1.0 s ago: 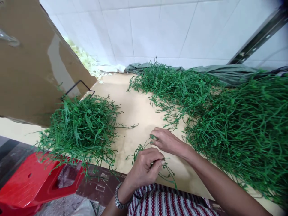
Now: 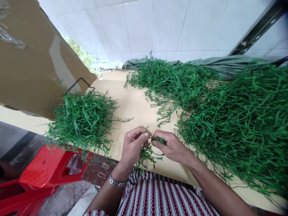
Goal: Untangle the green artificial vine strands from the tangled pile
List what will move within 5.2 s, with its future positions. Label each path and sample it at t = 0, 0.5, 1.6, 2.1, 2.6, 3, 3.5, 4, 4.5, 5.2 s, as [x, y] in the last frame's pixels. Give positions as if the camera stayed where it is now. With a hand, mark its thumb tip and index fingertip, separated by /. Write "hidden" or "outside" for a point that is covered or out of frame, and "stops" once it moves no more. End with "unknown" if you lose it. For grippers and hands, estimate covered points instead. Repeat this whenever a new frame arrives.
branching green vine sprig: [148, 151] [152, 160] [145, 149] [148, 146] [148, 147] [149, 147] [148, 141] [148, 138] [150, 146] [151, 148]
small bunch of green vine bits: [160, 140] [167, 145] [167, 133] [185, 129] [186, 135] [164, 138] [182, 134] [172, 132] [170, 136] [166, 143]
left hand: [150, 134]/[150, 136] [147, 131]/[146, 136] [150, 127]/[149, 132] [151, 126]/[151, 132] [154, 125]/[156, 126] [150, 127]/[152, 120] [146, 137]/[152, 137] [143, 140]/[148, 139] [150, 140]/[154, 137] [155, 141]/[152, 144]
right hand: [151, 141]/[151, 147] [158, 151]/[159, 157] [155, 139]/[154, 135] [174, 132]/[168, 131] [170, 133]/[167, 134] [160, 137]/[158, 136] [166, 135]/[163, 130] [165, 130]/[162, 130] [163, 133]/[156, 132] [157, 144]/[152, 136]

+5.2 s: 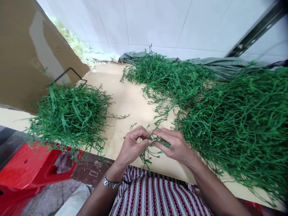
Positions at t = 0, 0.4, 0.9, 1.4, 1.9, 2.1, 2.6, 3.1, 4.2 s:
branching green vine sprig: [148, 147] [146, 150] [146, 145] [149, 136] [149, 139] [149, 142] [147, 145] [147, 149] [147, 149]
small bunch of green vine bits: [164, 142] [167, 141] [177, 143] [165, 136] [164, 138] [164, 137] [164, 135] [164, 145] [162, 142]
left hand: [153, 140]/[150, 143] [150, 135]/[147, 141] [146, 137]/[146, 137] [149, 137]/[153, 139] [149, 135]/[146, 135] [150, 136]/[147, 134] [148, 135]/[145, 135] [149, 136]/[145, 137] [150, 139]/[145, 139]
right hand: [155, 143]/[150, 135] [157, 140]/[154, 139] [162, 138]/[158, 133] [151, 136]/[154, 140] [151, 135]/[152, 140] [152, 135]/[153, 135] [151, 137]/[153, 144] [159, 138]/[151, 136] [153, 142]/[151, 143]

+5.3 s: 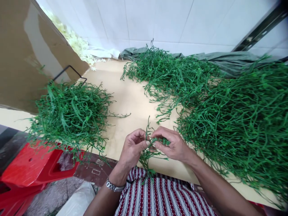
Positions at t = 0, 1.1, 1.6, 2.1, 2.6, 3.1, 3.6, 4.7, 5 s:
branching green vine sprig: [148, 150] [151, 154] [149, 149] [146, 148] [147, 149] [145, 152] [146, 152] [149, 144] [147, 148]
small bunch of green vine bits: [164, 142] [164, 151] [164, 143] [163, 149] [161, 150] [161, 157] [163, 145] [159, 148] [158, 151]
left hand: [152, 143]/[147, 140] [155, 148]/[149, 143] [149, 141]/[145, 138] [149, 139]/[145, 138] [149, 140]/[147, 137] [146, 140]/[140, 139] [149, 144]/[144, 143] [148, 142]/[150, 139] [146, 145]/[146, 151]
right hand: [155, 142]/[152, 140] [157, 147]/[152, 145] [158, 144]/[152, 144] [155, 145]/[148, 142] [158, 144]/[150, 142] [154, 151]/[148, 147] [152, 146]/[147, 142] [160, 146]/[152, 146] [165, 148]/[155, 149]

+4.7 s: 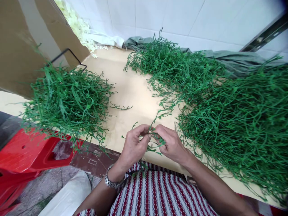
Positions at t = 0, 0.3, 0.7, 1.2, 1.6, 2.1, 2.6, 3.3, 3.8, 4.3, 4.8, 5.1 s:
branching green vine sprig: [151, 137] [149, 140] [153, 167] [135, 159] [144, 135] [148, 135] [148, 137] [149, 144] [148, 139] stops
small bunch of green vine bits: [162, 141] [160, 144] [166, 158] [181, 142] [171, 128] [165, 130] [167, 130] [167, 133] [161, 136] [160, 137] [157, 135] [160, 132]
left hand: [151, 135]/[153, 132] [149, 138]/[148, 143] [151, 162]/[153, 176] [147, 153]/[149, 160] [145, 122]/[148, 123] [145, 122]/[146, 120] [146, 129]/[146, 126] [149, 131]/[148, 130] [146, 134]/[148, 135] [146, 131]/[145, 136] [147, 133]/[147, 134] [150, 134]/[148, 135]
right hand: [162, 140]/[155, 139] [167, 142]/[157, 142] [159, 163]/[163, 171] [168, 157]/[172, 165] [154, 130]/[151, 127] [152, 129]/[150, 132] [153, 128]/[151, 130] [154, 131]/[152, 134] [154, 132]/[151, 132] [154, 134]/[149, 132] [151, 136]/[150, 137] [148, 140]/[151, 140]

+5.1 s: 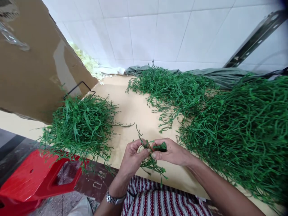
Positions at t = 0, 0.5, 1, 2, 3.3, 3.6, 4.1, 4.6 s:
branching green vine sprig: [148, 156] [148, 153] [146, 153] [149, 156] [146, 150] [146, 153] [148, 152] [149, 150]
small bunch of green vine bits: [161, 147] [163, 146] [158, 149] [163, 155] [180, 146] [173, 146] [173, 142] [162, 150]
left hand: [151, 150]/[150, 151] [150, 148]/[150, 149] [147, 149]/[145, 151] [154, 152]/[149, 156] [152, 150]/[148, 152] [153, 145]/[151, 146] [152, 147]/[153, 142] [154, 145]/[151, 141]
right hand: [150, 156]/[153, 156] [154, 150]/[154, 152] [166, 152]/[158, 150] [154, 161]/[154, 160] [169, 149]/[173, 156] [166, 146]/[165, 149] [165, 143]/[164, 146] [162, 150]/[156, 147]

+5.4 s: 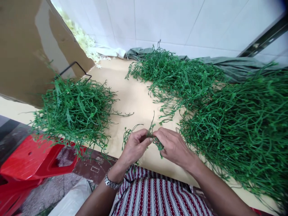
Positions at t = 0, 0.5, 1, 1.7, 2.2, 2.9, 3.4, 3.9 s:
branching green vine sprig: [151, 136] [146, 150] [149, 137] [157, 134] [152, 138] [146, 135] [149, 136] [145, 134]
small bunch of green vine bits: [159, 145] [171, 152] [171, 124] [173, 122] [175, 122] [169, 138] [159, 136] [156, 135]
left hand: [153, 139]/[149, 145] [151, 152]/[148, 154] [152, 127]/[156, 118] [154, 134]/[156, 121] [155, 132]/[152, 129] [151, 127]/[146, 130] stops
right hand: [166, 144]/[155, 141] [167, 154]/[167, 161] [160, 120]/[156, 119] [161, 122]/[162, 124] [163, 120]/[163, 122] [160, 136]/[154, 124] [159, 135]/[151, 133] [152, 135]/[150, 137]

